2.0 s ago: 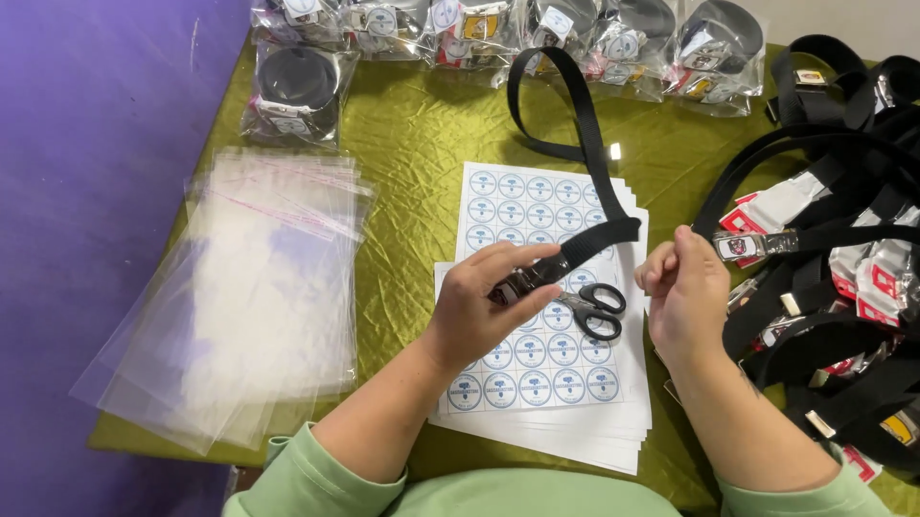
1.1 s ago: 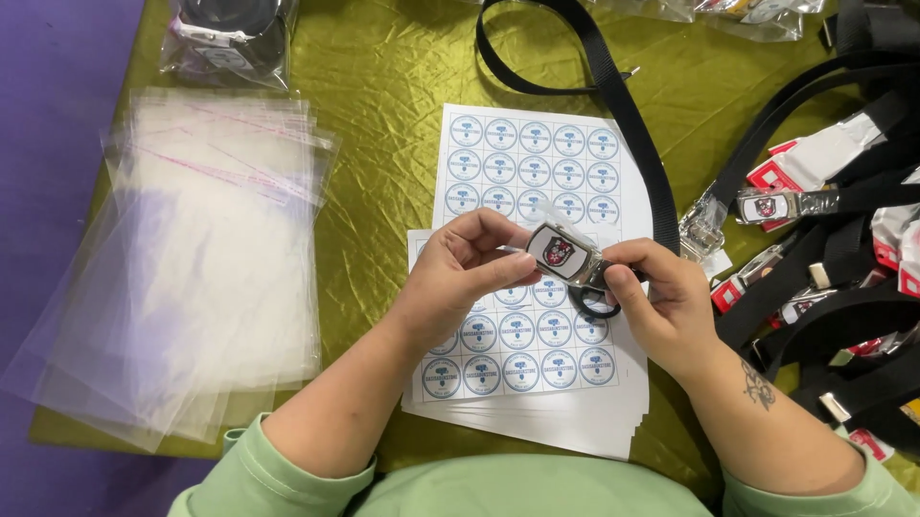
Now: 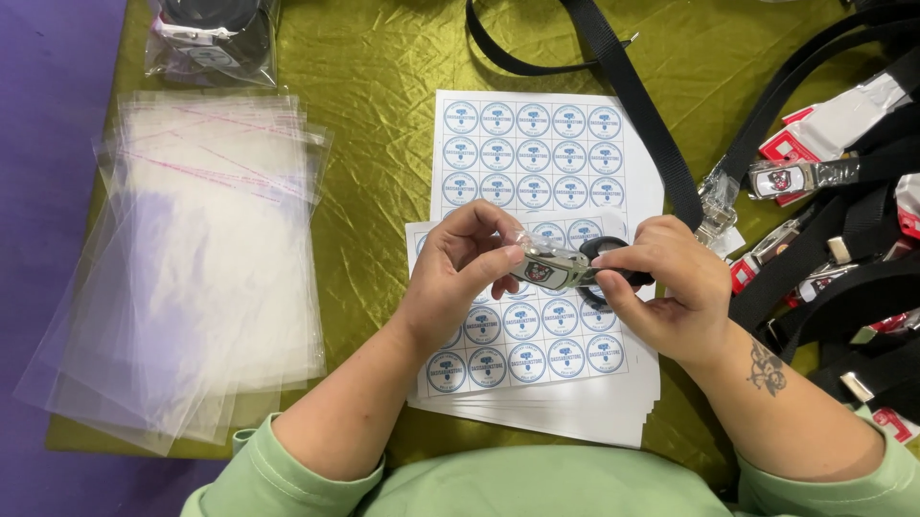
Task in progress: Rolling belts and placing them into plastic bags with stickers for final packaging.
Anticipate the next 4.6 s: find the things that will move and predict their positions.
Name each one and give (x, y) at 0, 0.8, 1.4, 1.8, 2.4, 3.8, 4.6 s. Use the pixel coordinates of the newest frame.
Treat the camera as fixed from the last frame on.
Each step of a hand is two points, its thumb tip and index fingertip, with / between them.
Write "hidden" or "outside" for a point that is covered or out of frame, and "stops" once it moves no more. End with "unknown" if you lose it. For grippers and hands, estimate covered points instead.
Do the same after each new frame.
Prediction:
black webbing belt with metal buckle: (647, 118) (639, 116) (636, 120) (639, 119) (645, 120) (652, 115) (644, 136)
left hand: (519, 251)/(515, 246) (518, 235)/(530, 230) (537, 245)/(543, 258) (529, 241)/(540, 241) (497, 238)/(511, 200) (524, 274)/(508, 202) (567, 280)/(560, 261)
right hand: (599, 266)/(594, 266) (602, 264)/(595, 240) (606, 253)/(605, 254) (601, 257)/(599, 252) (583, 251)/(600, 210) (577, 250)/(581, 240) (564, 277)/(569, 269)

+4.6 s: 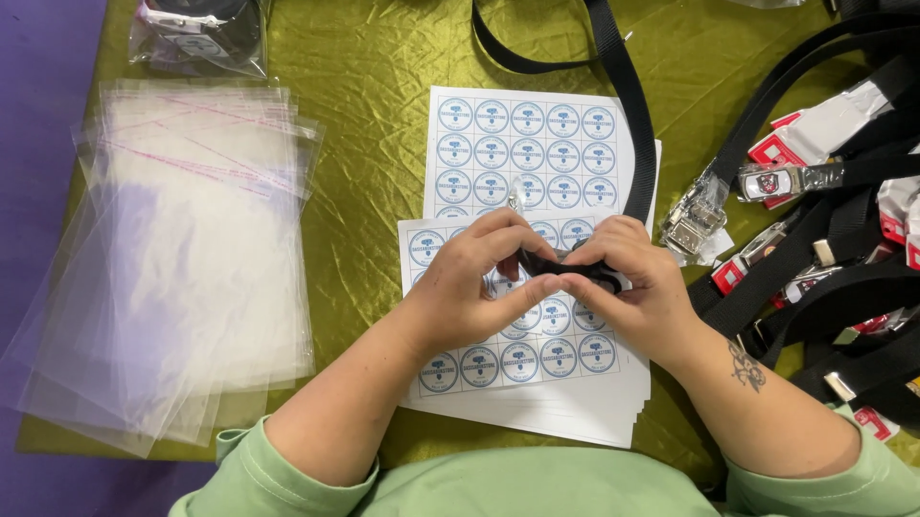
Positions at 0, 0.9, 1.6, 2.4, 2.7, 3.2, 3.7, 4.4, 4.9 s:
black webbing belt with metal buckle: (641, 136) (609, 162) (612, 169) (577, 252) (575, 251) (569, 248) (552, 261) (525, 225) (501, 208)
left hand: (563, 279)/(556, 260) (480, 195)/(493, 210) (534, 239)/(514, 250) (388, 159)/(401, 188) (386, 160)/(399, 186) (424, 178)/(424, 163) (530, 243)/(525, 246) (374, 157)/(394, 172) (351, 157)/(373, 155)
right hand: (559, 276)/(564, 269) (582, 255)/(581, 264) (563, 270)/(565, 270) (577, 254)/(577, 258) (580, 251)/(578, 256) (583, 249)/(579, 254) (568, 260)/(569, 260) (581, 250)/(579, 258) (588, 243)/(586, 253)

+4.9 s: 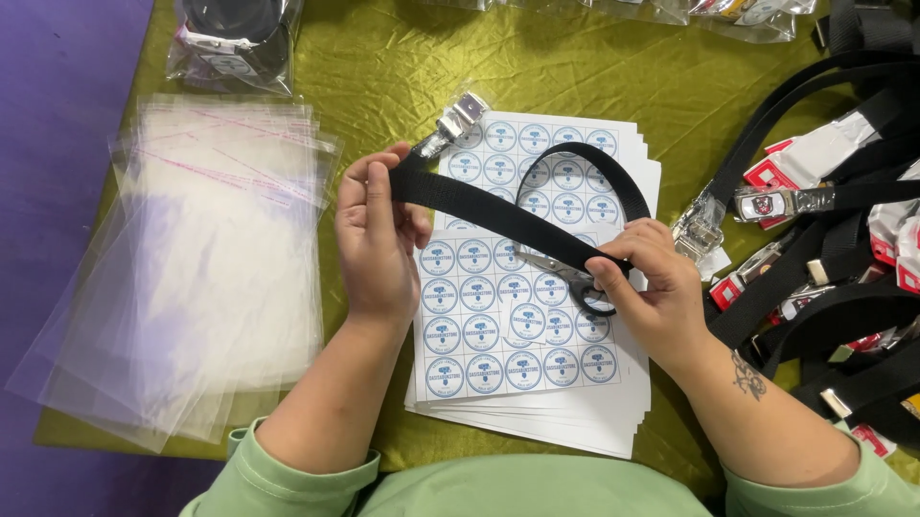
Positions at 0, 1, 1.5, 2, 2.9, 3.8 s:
black webbing belt with metal buckle: (510, 221) (457, 228) (428, 205) (467, 212) (433, 229) (426, 201)
left hand: (372, 170)/(393, 168) (551, 271)/(554, 250) (488, 212)/(501, 241) (442, 184)/(457, 209) (501, 241)/(507, 190) (480, 205)/(501, 223)
right hand: (592, 257)/(590, 266) (574, 277)/(574, 282) (586, 267)/(583, 277) (592, 262)/(586, 271) (612, 247)/(609, 259) (597, 264)/(595, 268)

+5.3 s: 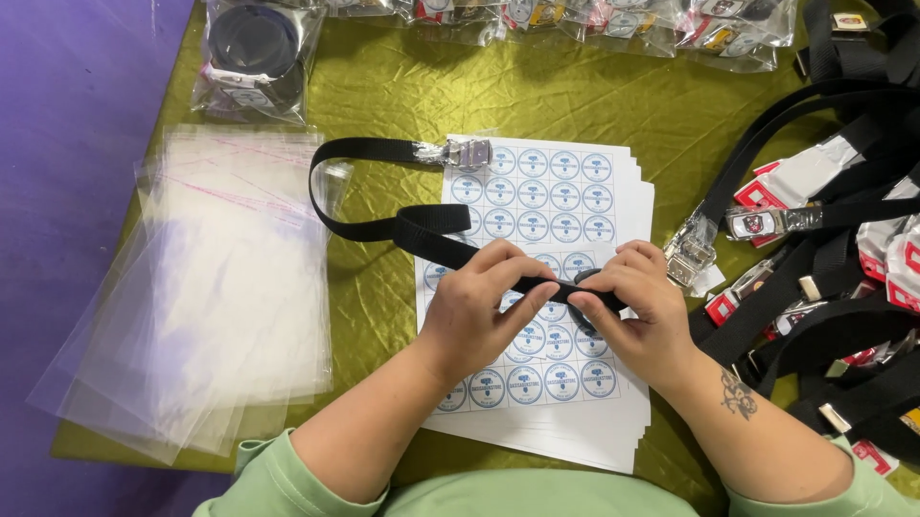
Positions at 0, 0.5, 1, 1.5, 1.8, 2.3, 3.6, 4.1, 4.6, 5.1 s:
black webbing belt with metal buckle: (424, 230) (424, 213) (413, 201) (442, 201) (425, 197) (448, 217) (527, 189) (502, 246) (487, 254) (491, 258)
left hand: (551, 286)/(551, 275) (516, 247)/(522, 259) (450, 213)/(467, 231) (427, 204)/(447, 217) (456, 211)/(482, 217) (525, 266)/(538, 255) (553, 292)/(561, 272) (559, 306)/(564, 285) (565, 308)/(575, 282) (578, 347)/(585, 283)
right hand: (572, 292)/(580, 292) (581, 286)/(587, 287) (583, 284)/(588, 288) (613, 271)/(608, 286) (601, 286)/(586, 292) (600, 288)/(588, 286) (584, 290)/(582, 277) (651, 262)/(656, 248) (626, 272)/(647, 270) (591, 298)/(593, 313)

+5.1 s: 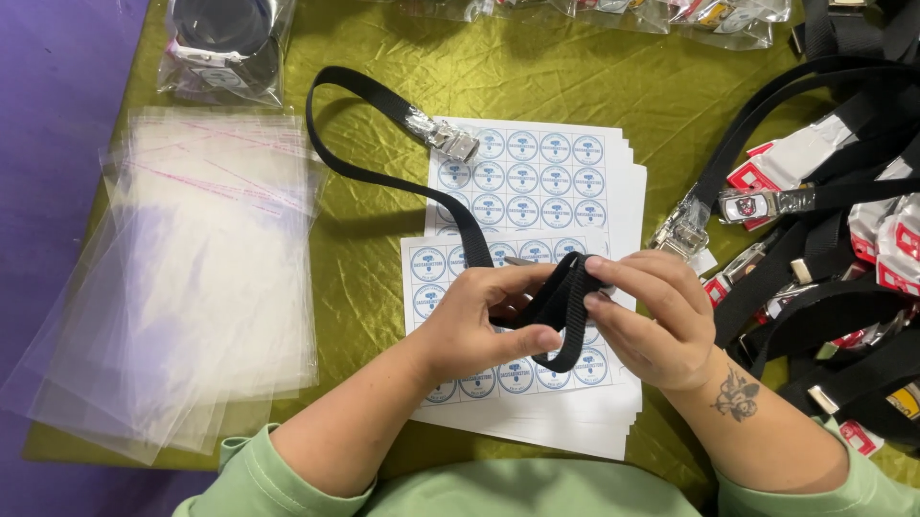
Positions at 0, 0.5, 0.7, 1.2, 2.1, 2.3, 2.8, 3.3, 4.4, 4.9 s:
black webbing belt with metal buckle: (477, 247) (546, 278) (544, 272) (562, 275) (550, 274) (549, 273) (554, 268) (560, 273) (554, 285) (553, 280)
left hand: (568, 338)/(575, 272) (555, 298)/(570, 251) (550, 292)/(561, 223) (572, 328)/(570, 247) (556, 297)/(552, 269) (548, 292)/(551, 261) (548, 284)/(552, 265) (554, 287)/(565, 278) (563, 322)/(566, 270) (544, 296)/(557, 227)
right hand: (581, 287)/(583, 303) (596, 281)/(588, 278) (581, 282)/(576, 256) (594, 266)/(591, 266) (572, 286)/(581, 248) (561, 288)/(572, 251) (608, 258)/(617, 246) (592, 273)/(607, 266) (583, 273)/(570, 266) (593, 272)/(610, 210)

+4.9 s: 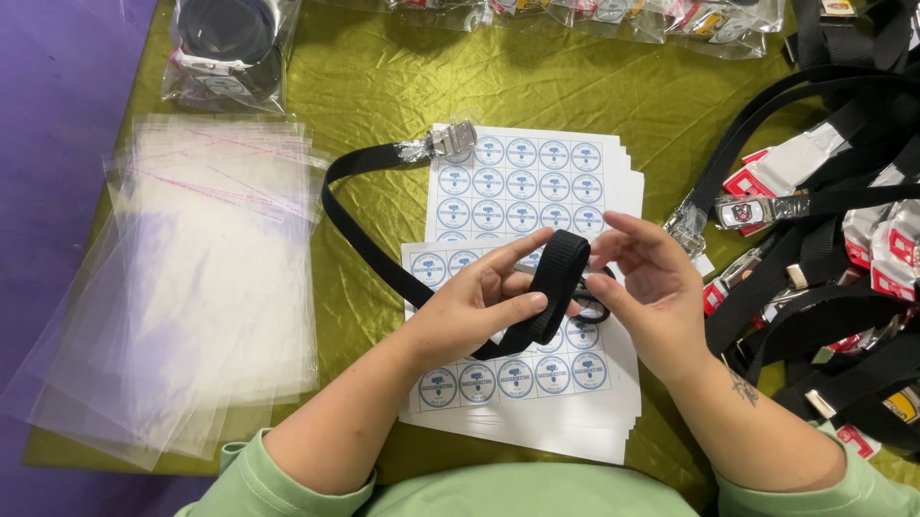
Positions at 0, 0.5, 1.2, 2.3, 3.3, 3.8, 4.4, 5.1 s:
black webbing belt with metal buckle: (552, 284) (567, 294) (547, 260) (548, 263) (575, 258) (560, 288) (571, 298) (534, 243)
left hand: (543, 300)/(555, 232) (552, 314)/(576, 259) (541, 284)/(530, 213) (529, 276)/(550, 246) (551, 301)/(567, 279) (553, 287)/(584, 279) (559, 332)/(595, 306) (541, 275)/(550, 235)
right hand: (591, 277)/(608, 215) (592, 284)/(571, 244) (553, 315)/(562, 248) (551, 297)/(539, 279) (614, 250)/(624, 235) (596, 256)/(580, 255) (617, 292)/(561, 228) (585, 268)/(585, 234)

